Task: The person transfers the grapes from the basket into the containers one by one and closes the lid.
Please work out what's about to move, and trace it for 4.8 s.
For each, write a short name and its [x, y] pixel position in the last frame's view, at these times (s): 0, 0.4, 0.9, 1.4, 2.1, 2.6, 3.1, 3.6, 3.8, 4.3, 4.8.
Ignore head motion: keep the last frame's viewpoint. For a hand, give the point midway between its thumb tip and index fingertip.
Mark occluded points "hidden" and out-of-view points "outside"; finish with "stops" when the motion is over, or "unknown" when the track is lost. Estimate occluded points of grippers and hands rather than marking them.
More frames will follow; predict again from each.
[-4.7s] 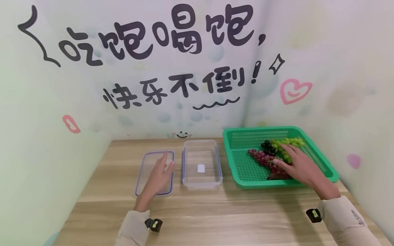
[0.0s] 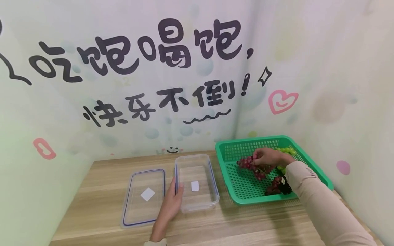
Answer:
pinkish-red grape bunch: [252, 166] [250, 161] [245, 154] [235, 149] [223, 148] [215, 152] [209, 154] [203, 157] [201, 160] [193, 164] [190, 168]
right hand: [253, 162] [251, 156] [246, 149] [238, 144] [224, 144] [216, 144] [209, 145] [202, 149] [201, 151] [193, 156] [189, 158]

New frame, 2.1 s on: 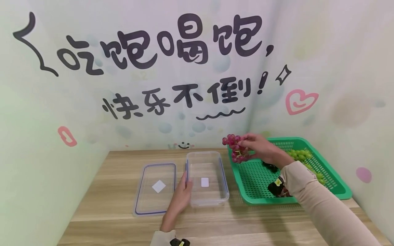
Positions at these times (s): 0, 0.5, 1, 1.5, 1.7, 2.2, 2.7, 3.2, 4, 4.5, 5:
pinkish-red grape bunch: [236, 147] [228, 150] [221, 151] [216, 155] [213, 157] [205, 161] [202, 164] [200, 167] [198, 173] stops
right hand: [237, 143] [229, 142] [222, 143] [215, 147] [213, 148] [205, 152] [201, 155] [200, 157] [195, 165] [195, 166] [200, 165]

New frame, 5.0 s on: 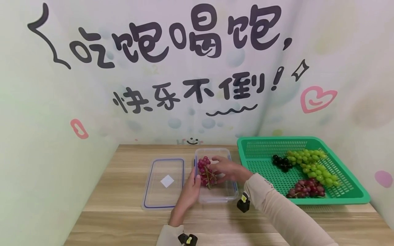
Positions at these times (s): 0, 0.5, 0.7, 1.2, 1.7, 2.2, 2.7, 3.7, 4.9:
right hand: [209, 162] [213, 159] [216, 157] [225, 150] [236, 142] [249, 139] [262, 139] [273, 147] [274, 156]

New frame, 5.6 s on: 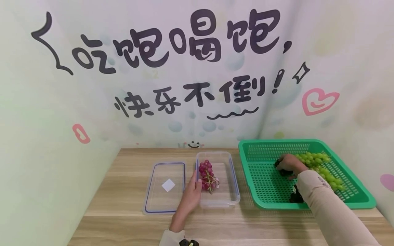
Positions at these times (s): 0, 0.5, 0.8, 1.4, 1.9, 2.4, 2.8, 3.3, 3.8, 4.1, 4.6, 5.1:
black grape bunch: [284, 167] [282, 169] [279, 171] [275, 165] [270, 159] [267, 155] [262, 153] [253, 151] [243, 152] [237, 153] [232, 154] [227, 157]
right hand: [277, 162] [277, 167] [276, 166] [273, 161] [268, 156] [265, 151] [260, 149] [251, 148] [241, 149] [236, 150] [230, 152] [225, 154]

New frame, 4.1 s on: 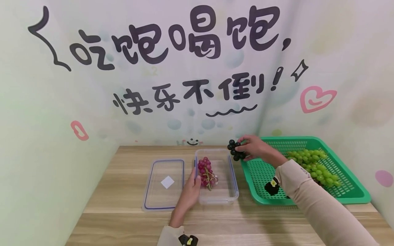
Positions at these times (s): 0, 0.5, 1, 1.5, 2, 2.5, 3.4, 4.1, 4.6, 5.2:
black grape bunch: [236, 150] [231, 152] [226, 154] [224, 156] [221, 158] [218, 161] [216, 163] stops
right hand: [235, 147] [229, 149] [224, 151] [222, 154] [220, 155] [218, 158] [217, 161] [218, 159] [219, 155] [232, 147]

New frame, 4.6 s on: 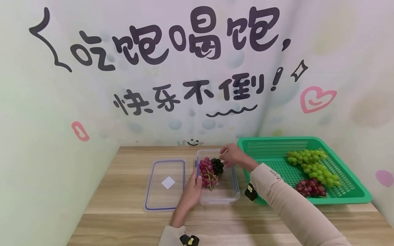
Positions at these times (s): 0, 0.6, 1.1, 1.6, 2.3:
right hand: [219, 156] [233, 147] [248, 143] [261, 143] [273, 144]

